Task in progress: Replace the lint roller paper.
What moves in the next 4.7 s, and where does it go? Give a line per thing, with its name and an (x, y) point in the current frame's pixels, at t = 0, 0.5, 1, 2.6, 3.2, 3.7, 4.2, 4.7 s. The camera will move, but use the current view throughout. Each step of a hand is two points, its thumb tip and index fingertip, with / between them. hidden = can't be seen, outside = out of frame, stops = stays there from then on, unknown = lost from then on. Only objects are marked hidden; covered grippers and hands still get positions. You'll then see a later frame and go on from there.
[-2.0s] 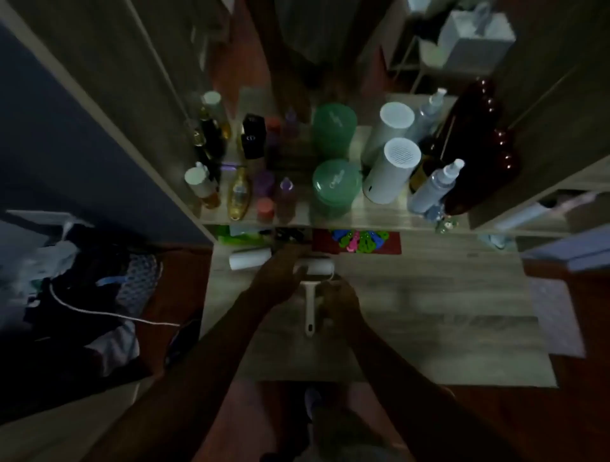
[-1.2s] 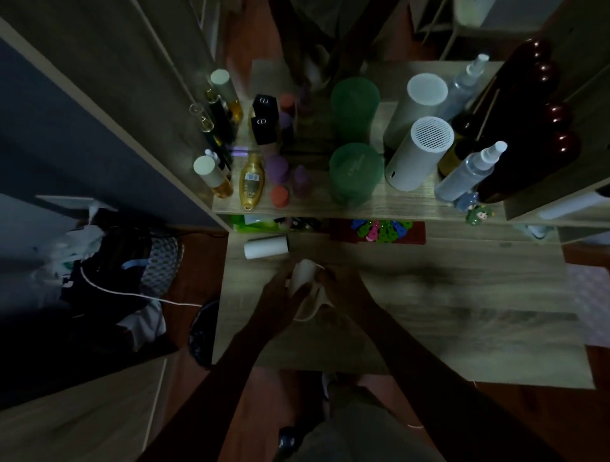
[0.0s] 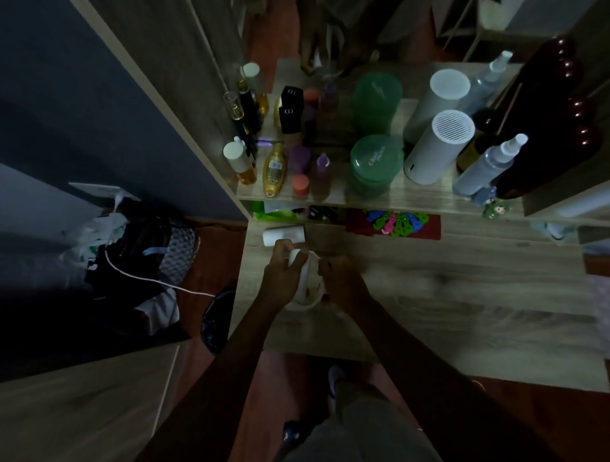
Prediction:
white lint roller handle: (320, 289) (345, 287) (359, 282) (370, 275) stops
white lint paper roll: (299, 274) (309, 272) (309, 276) (283, 269) (276, 256) (283, 256) (286, 248) (287, 246)
left hand: (303, 249)/(296, 248) (316, 245)/(307, 246) (319, 247)/(307, 250) (270, 247)/(277, 251) (247, 240)/(257, 245) (255, 239)/(261, 242) (259, 232)/(266, 237) (260, 229)/(268, 233)
right hand: (312, 289)/(319, 285) (344, 266)/(342, 278) (356, 257)/(360, 265) (320, 250)/(323, 249) (293, 273)/(299, 255) (295, 274)/(306, 261) (296, 267)/(308, 259) (296, 266)/(309, 258)

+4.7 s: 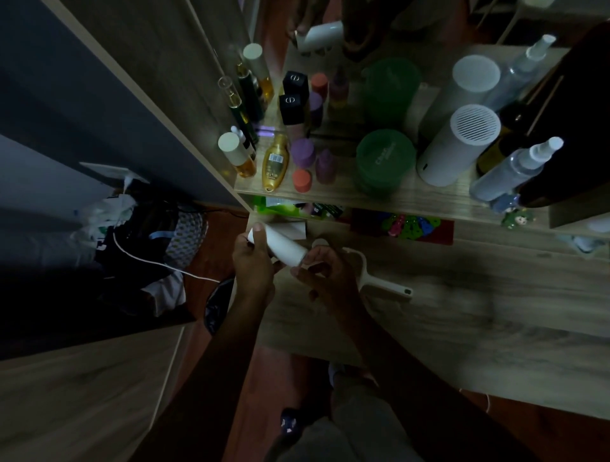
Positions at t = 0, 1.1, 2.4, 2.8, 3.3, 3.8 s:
left hand: (256, 227)/(265, 231) (258, 231)/(262, 234) (262, 229)/(264, 233) (259, 226)/(262, 230) (267, 222)/(263, 232) (266, 225)/(261, 235)
right hand: (292, 269)/(306, 260) (296, 262)/(299, 257) (304, 264)/(304, 255) (305, 267)/(312, 251) (296, 270)/(315, 250) (295, 272)/(313, 254)

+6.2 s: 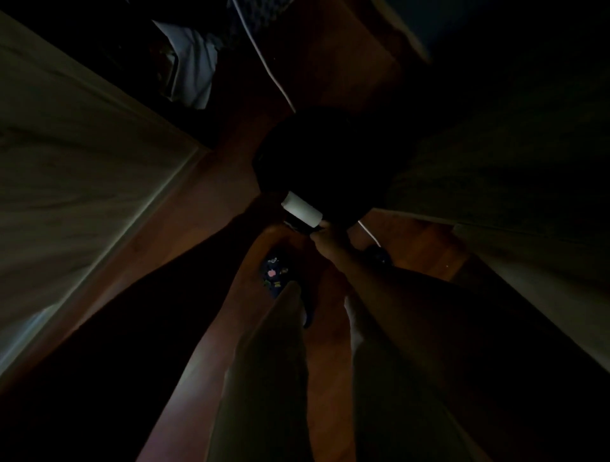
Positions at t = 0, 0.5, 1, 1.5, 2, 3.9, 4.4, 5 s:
white lint paper roll: (302, 210) (324, 176) (324, 176) hidden hidden hidden hidden hidden
right hand: (312, 235)/(317, 226) (326, 189)/(326, 173) unknown

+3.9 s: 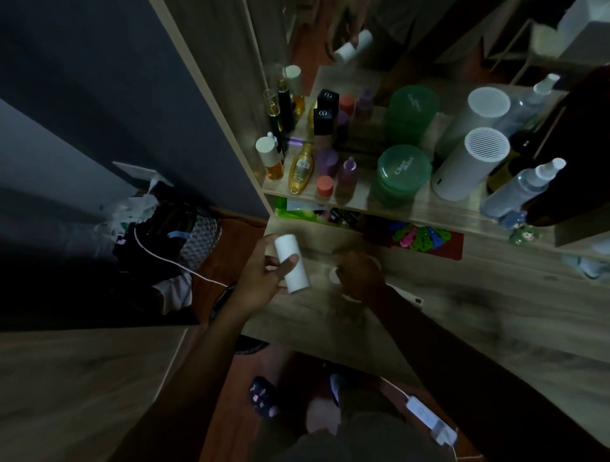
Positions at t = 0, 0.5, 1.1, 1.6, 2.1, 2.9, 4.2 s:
white lint roller handle: (393, 289) (393, 289) (393, 289) (393, 289) (393, 289) (338, 258) outside
white lint paper roll: (292, 263) (282, 254) (271, 239) (273, 237) (292, 233) (267, 227) outside
round white end cap: (284, 238) (267, 237) (249, 228) (251, 224) hidden hidden hidden
round white end cap: (335, 276) (333, 276) (292, 253) (291, 253) hidden hidden outside
left hand: (296, 255)/(281, 237) (278, 243)/(274, 242) (260, 229)/(269, 230) (263, 229)/(267, 225) (293, 229)/(276, 210) (268, 224)/(251, 205) outside

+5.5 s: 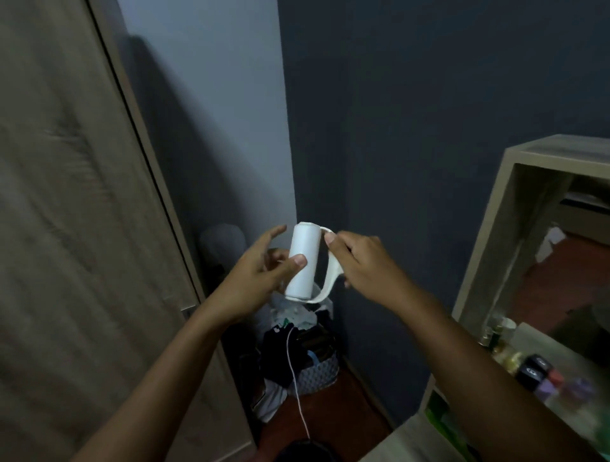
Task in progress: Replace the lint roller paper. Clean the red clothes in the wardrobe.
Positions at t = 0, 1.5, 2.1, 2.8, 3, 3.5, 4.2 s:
white lint roller handle: (335, 269) (191, 294) (133, 300) outside outside outside outside
white lint paper roll: (303, 261) (202, 284) (141, 289) (15, 292) outside outside outside
wooden sliding wardrobe door: (81, 248) (90, 264) outside outside outside outside outside
left hand: (302, 258)/(288, 225) (188, 319)/(184, 331) (89, 339)/(81, 355) outside outside outside outside
right hand: (327, 233)/(343, 261) (207, 294)/(204, 306) (151, 300)/(151, 315) (15, 321)/(20, 316) outside outside (1, 293)/outside

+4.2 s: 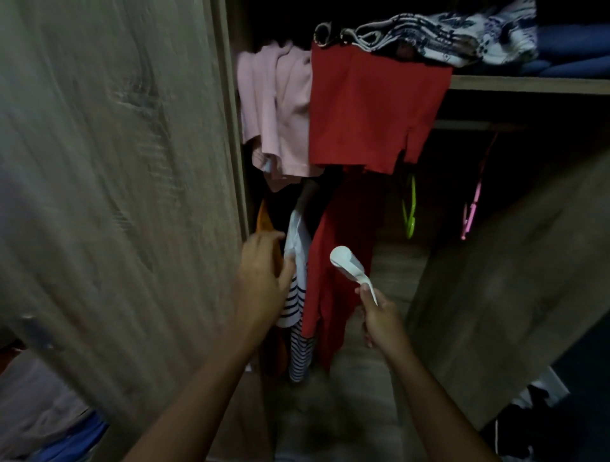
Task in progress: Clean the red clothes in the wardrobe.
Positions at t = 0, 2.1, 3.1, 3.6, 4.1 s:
white lint roller handle: (367, 284) (348, 294) (365, 252) (337, 326) (363, 246)
white lint paper roll: (348, 262) (321, 300) (351, 233) (320, 333) (339, 231)
red long-sleeved top: (341, 252) (326, 259) (324, 260) (329, 261) (325, 264)
left hand: (290, 251)/(282, 235) (308, 267)/(318, 277) (312, 267)/(316, 281) stops
right hand: (364, 284)/(355, 292) (349, 290)/(342, 293) (367, 256)/(361, 256) (342, 331)/(334, 324) (364, 256)/(364, 246)

